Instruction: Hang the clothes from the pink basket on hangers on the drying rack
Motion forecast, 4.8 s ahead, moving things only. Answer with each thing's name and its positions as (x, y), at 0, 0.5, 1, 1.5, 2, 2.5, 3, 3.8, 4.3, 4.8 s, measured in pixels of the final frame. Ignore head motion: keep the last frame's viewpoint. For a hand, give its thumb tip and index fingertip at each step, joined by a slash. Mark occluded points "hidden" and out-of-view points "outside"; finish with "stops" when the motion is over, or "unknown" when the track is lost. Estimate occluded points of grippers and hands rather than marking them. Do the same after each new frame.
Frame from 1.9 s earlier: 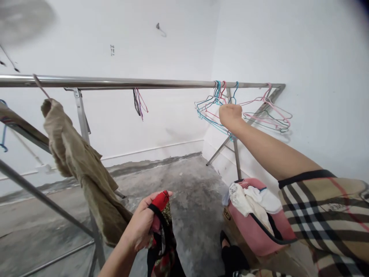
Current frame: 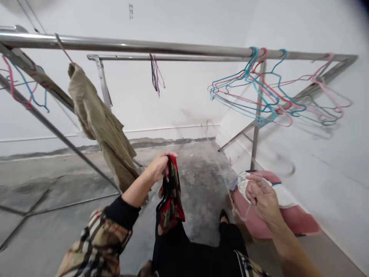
red patterned top: (170, 196) (185, 180) (199, 174) (196, 176) (192, 177) (196, 175) (198, 175) (217, 177) (184, 132) (163, 145)
white wire hanger: (257, 191) (224, 186) (226, 170) (223, 159) (207, 149) (200, 146) (201, 151) (217, 135) (170, 72) (140, 89)
left hand: (174, 159)/(177, 156) (190, 149)/(194, 145) (203, 148)/(205, 148) (207, 141)/(210, 138) (184, 140)/(185, 136) (172, 144)/(174, 142) (172, 149)/(173, 146) (168, 143)/(167, 136) (184, 180)/(182, 171) (186, 181)/(183, 173)
right hand: (251, 180)/(246, 178) (237, 187)/(227, 191) (237, 160)/(229, 164) (220, 178)/(219, 167) (224, 189)/(222, 189) (245, 176)/(243, 174) (250, 184)/(245, 178) (268, 153)/(261, 157) (207, 76)/(207, 92) (150, 105)/(150, 104)

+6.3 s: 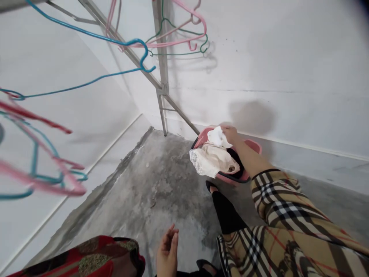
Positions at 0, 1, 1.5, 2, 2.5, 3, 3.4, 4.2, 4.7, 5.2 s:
white top with blue trim: (218, 138) hidden hidden hidden hidden hidden hidden hidden outside hidden
left hand: (177, 233)/(173, 226) outside unknown

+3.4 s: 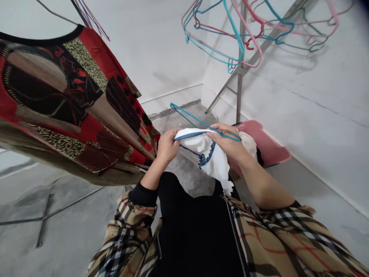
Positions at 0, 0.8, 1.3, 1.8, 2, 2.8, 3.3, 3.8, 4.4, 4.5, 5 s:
white top with blue trim: (206, 154) (184, 162) (185, 159) (197, 169) (193, 168) (196, 162) (196, 159) (203, 155) (199, 146) (204, 146) (183, 110)
blue hanger: (206, 125) (228, 149) (213, 158) (213, 146) (217, 145) (196, 147) (193, 145) (178, 131) (188, 116) (192, 115) (156, 32)
left hand: (178, 137)/(184, 131) (183, 139)/(183, 141) (192, 150)/(193, 150) (187, 146)/(192, 141) (189, 146)/(195, 140) (163, 147)/(167, 141) (164, 146)/(166, 141) (146, 140)/(147, 130) (137, 135)/(128, 129) (141, 134)/(130, 127) (151, 144)/(147, 139)
right hand: (207, 133)/(207, 132) (236, 146)/(229, 151) (211, 151)/(208, 158) (221, 146)/(224, 144) (198, 166)/(201, 163) (234, 139)/(230, 143) (234, 143)/(230, 137) (233, 129)/(225, 132) (247, 121)/(243, 122) (253, 119)/(248, 121) (231, 49)/(226, 49)

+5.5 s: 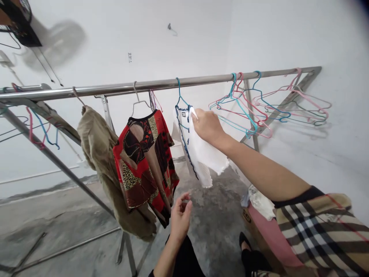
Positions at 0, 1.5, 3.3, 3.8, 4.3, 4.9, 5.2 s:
white top with blue trim: (199, 150) (166, 151) (159, 146) stops
blue hanger: (183, 109) (158, 107) hidden (156, 105) stops
cream lace top: (262, 204) hidden (303, 195) (249, 212) (230, 208) (237, 223) (227, 228)
left hand: (191, 200)/(189, 194) (143, 166)/(132, 154) (240, 205)/(240, 197) (257, 197)/(249, 184) (222, 182)/(221, 181) (242, 196)/(233, 174) (232, 191)/(229, 177)
right hand: (193, 114)/(194, 117) (167, 141)/(166, 130) (315, 149)/(305, 151) (256, 169)/(257, 173) (257, 168)/(256, 171) (243, 176)/(242, 181) (238, 177)/(241, 184)

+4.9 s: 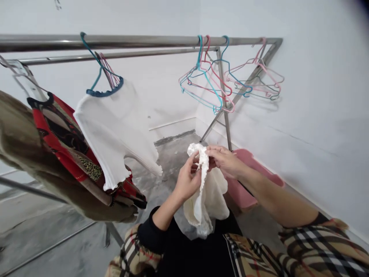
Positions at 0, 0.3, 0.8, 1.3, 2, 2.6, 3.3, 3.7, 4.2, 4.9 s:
cream lace top: (203, 192) (194, 199) (183, 204) (179, 218) (183, 190) (179, 179) (200, 191) (195, 194) (198, 191) (202, 195)
turquoise hanger: (202, 88) (202, 88) (201, 88) (192, 78) (205, 160) (208, 181) (208, 165) (212, 168) (191, 175) (190, 176)
left hand: (205, 170)/(198, 151) (196, 167)/(195, 154) (181, 173)/(186, 168) (176, 196)/(185, 193) (174, 156)/(174, 159) (177, 153)/(177, 157) (187, 162)/(187, 157) (189, 166)/(190, 159) (171, 174)/(173, 168) (170, 176)/(171, 173)
right hand: (204, 152)/(205, 157) (199, 154)/(203, 160) (218, 98)/(219, 95) (214, 89)/(209, 92) (229, 192)/(225, 196) (241, 205)/(235, 208) (236, 172)/(240, 166) (209, 182)/(211, 177) (226, 174)/(225, 173) (227, 183)/(222, 173)

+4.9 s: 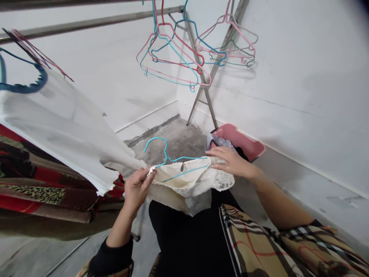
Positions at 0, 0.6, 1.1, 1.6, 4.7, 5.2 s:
cream lace top: (190, 182) (195, 179) (199, 177) (163, 143) (110, 128) (110, 128)
turquoise hanger: (176, 166) (182, 161) (180, 153) (105, 81) hidden (60, 68)
pale lavender garment: (219, 142) (219, 142) (219, 142) (219, 142) (195, 162) (198, 164)
left hand: (153, 173)/(155, 169) (158, 173)/(158, 166) (137, 160)/(139, 157) (164, 183)/(161, 176) unknown
right hand: (212, 164)/(207, 155) (211, 155)/(207, 156) (221, 163)/(209, 150) (161, 89)/(149, 74) (210, 190)/(206, 190) (213, 146)/(212, 144)

